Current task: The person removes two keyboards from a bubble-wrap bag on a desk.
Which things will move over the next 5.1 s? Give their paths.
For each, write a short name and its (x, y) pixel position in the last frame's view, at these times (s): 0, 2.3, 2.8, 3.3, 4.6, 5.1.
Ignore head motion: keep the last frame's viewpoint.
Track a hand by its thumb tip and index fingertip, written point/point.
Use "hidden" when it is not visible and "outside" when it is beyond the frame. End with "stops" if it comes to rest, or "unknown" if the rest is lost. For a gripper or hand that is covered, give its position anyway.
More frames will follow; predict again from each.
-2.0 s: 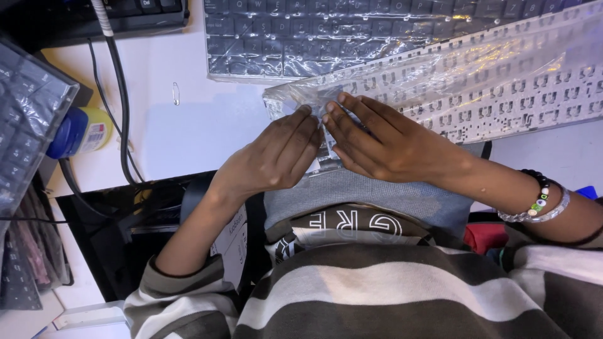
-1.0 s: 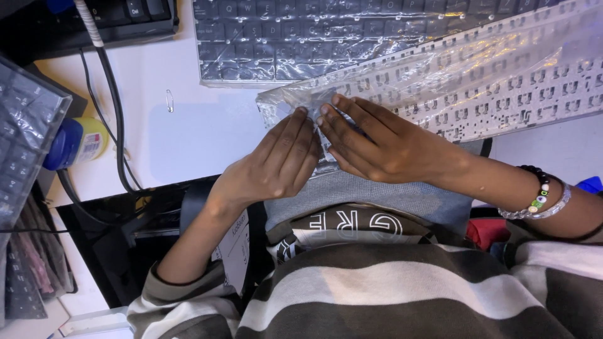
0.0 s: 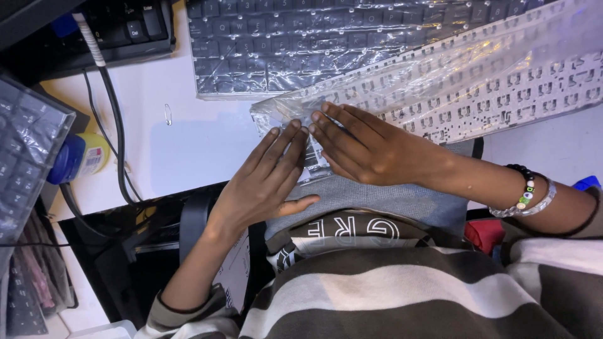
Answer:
silver-backed keyboard in clear plastic wrap: (435, 90) (415, 110) (418, 110) (410, 114) (395, 118) (415, 101)
left hand: (326, 197)/(299, 151) (314, 189)/(301, 156) (317, 188)/(306, 155) (313, 201)/(300, 147) (299, 177)/(291, 145) (299, 180)/(291, 156)

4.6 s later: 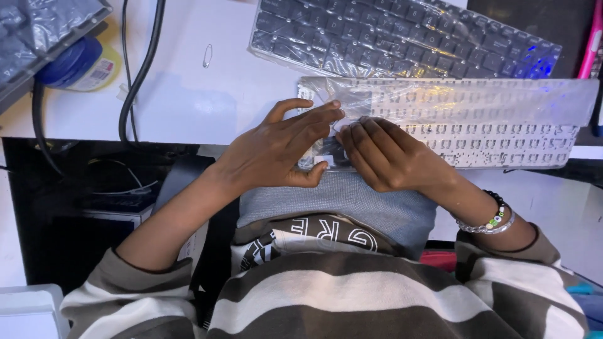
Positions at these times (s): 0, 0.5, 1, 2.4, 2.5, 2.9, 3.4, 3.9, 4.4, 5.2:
silver-backed keyboard in clear plastic wrap: (445, 124) (443, 121) (415, 124) (439, 119) (436, 119) (438, 119) (440, 120) (447, 120) stops
small white sticker: hidden (380, 129) (431, 149) (343, 125) (341, 124) (340, 122) (343, 120) hidden hidden hidden
left hand: (327, 160)/(335, 126) (322, 164)/(318, 140) (319, 151)/(309, 136) (330, 140)/(325, 131) (329, 142)/(327, 130) (329, 142)/(330, 128) (329, 141)/(336, 128) (332, 148)/(341, 127) (342, 173)/(353, 135) (351, 164)/(368, 137)
right hand: (342, 134)/(351, 133) (384, 143)/(397, 139) (442, 161)/(448, 158) (344, 138)/(349, 133) (341, 137)/(349, 131) (345, 140)/(345, 130) (345, 144)/(346, 132) (349, 141)/(348, 130) (374, 175)/(370, 139) (501, 169)/(525, 140)

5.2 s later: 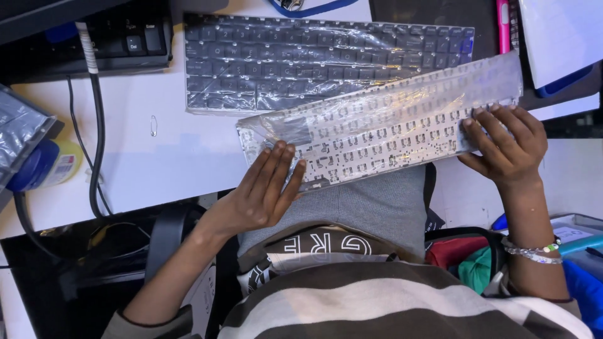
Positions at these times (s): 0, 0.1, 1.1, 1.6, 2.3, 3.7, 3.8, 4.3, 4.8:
silver-backed keyboard in clear plastic wrap: (384, 124) (381, 128) (331, 104) (331, 103) (332, 99) (328, 103) stops
left hand: (304, 189)/(305, 163) (295, 181)/(297, 161) (337, 130)/(336, 101) (443, 97)/(440, 79) (468, 75)/(476, 62) (457, 101)/(456, 81) (456, 108)/(458, 85) (442, 134)/(448, 102) (432, 143)/(448, 104)
right hand: (455, 155)/(467, 123) (458, 159)/(472, 128) (426, 145)/(427, 126) (441, 143)/(449, 138) (438, 142)/(451, 135) (445, 143)/(450, 145) (447, 144)/(450, 144) (439, 144)/(448, 136) (438, 145)/(446, 133)

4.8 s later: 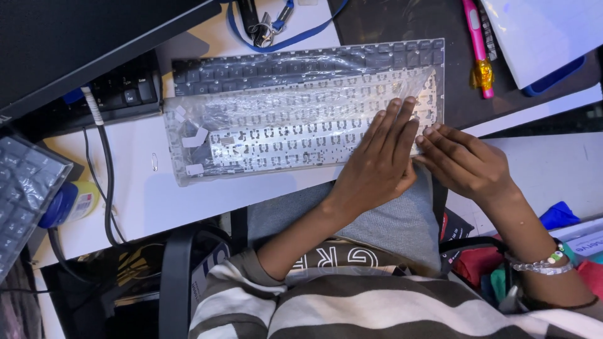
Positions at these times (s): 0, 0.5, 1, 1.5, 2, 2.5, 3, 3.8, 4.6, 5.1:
white sheet of sticker labels: (545, 28) (545, 28) (545, 28) (535, 8) (534, 13) (548, 16) (546, 22) (550, 28) stops
left hand: (411, 154)/(418, 116) (412, 155)/(415, 123) (413, 155)/(415, 123) (413, 154)/(414, 126) (412, 154)/(414, 126) (411, 155)/(415, 127) (411, 157)/(417, 127) (421, 150)/(422, 154) (412, 162)/(419, 149) (428, 150)/(428, 137)
right hand: (418, 155)/(423, 143) (463, 136)/(468, 126) (520, 64)/(542, 44) (517, 72)/(529, 59) (512, 79)/(518, 67) (511, 87)/(530, 82) (507, 90)/(524, 89) (417, 111)/(420, 110) (414, 120)/(419, 121) (413, 120)/(418, 118)

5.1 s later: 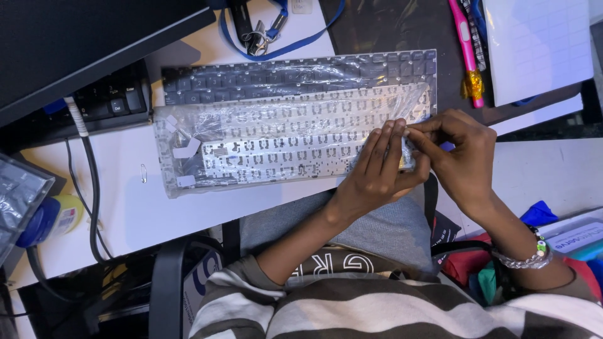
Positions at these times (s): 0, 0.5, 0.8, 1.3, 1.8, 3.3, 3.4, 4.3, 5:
white sheet of sticker labels: (538, 43) (538, 43) (538, 43) (538, 43) (537, 35) (539, 30) (539, 30) (538, 33) (502, 50)
left hand: (423, 161)/(423, 149) (420, 161)/(422, 148) (416, 166)/(421, 148) (412, 167)/(415, 130) (411, 165)/(413, 130) (407, 165)/(413, 130) (407, 166)/(414, 130) (410, 168)/(413, 130) (394, 177)/(390, 130)
right hand: (408, 131)/(413, 129) (407, 132)/(415, 132) (408, 133)/(421, 132) (442, 112)/(453, 121) (504, 94)/(528, 79) (525, 95)/(525, 93) (526, 94)/(525, 94) (539, 91)/(537, 90) (514, 101)/(510, 102)

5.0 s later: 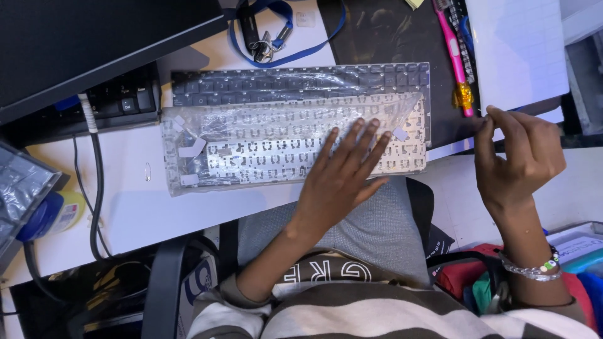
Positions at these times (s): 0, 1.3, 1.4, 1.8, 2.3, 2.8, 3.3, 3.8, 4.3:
silver-backed keyboard in clear plastic wrap: (296, 142) (311, 142) (312, 143) (312, 143) (310, 144) (311, 144) (312, 165) (236, 211) outside
left hand: (389, 179)/(386, 133) (338, 183)/(300, 152) (338, 183)/(302, 152) (337, 184)/(303, 153) (333, 181)/(304, 152) (334, 184)/(308, 151) (303, 198)/(302, 174) (214, 215)/(221, 218) outside
right hand: (497, 109)/(494, 109) (312, 153)/(310, 148) (312, 154)/(309, 149) (312, 154)/(311, 149) (312, 157)/(310, 151) (314, 168)/(306, 159) (333, 227)/(319, 217) (338, 237)/(336, 240) (334, 239)/(332, 237)

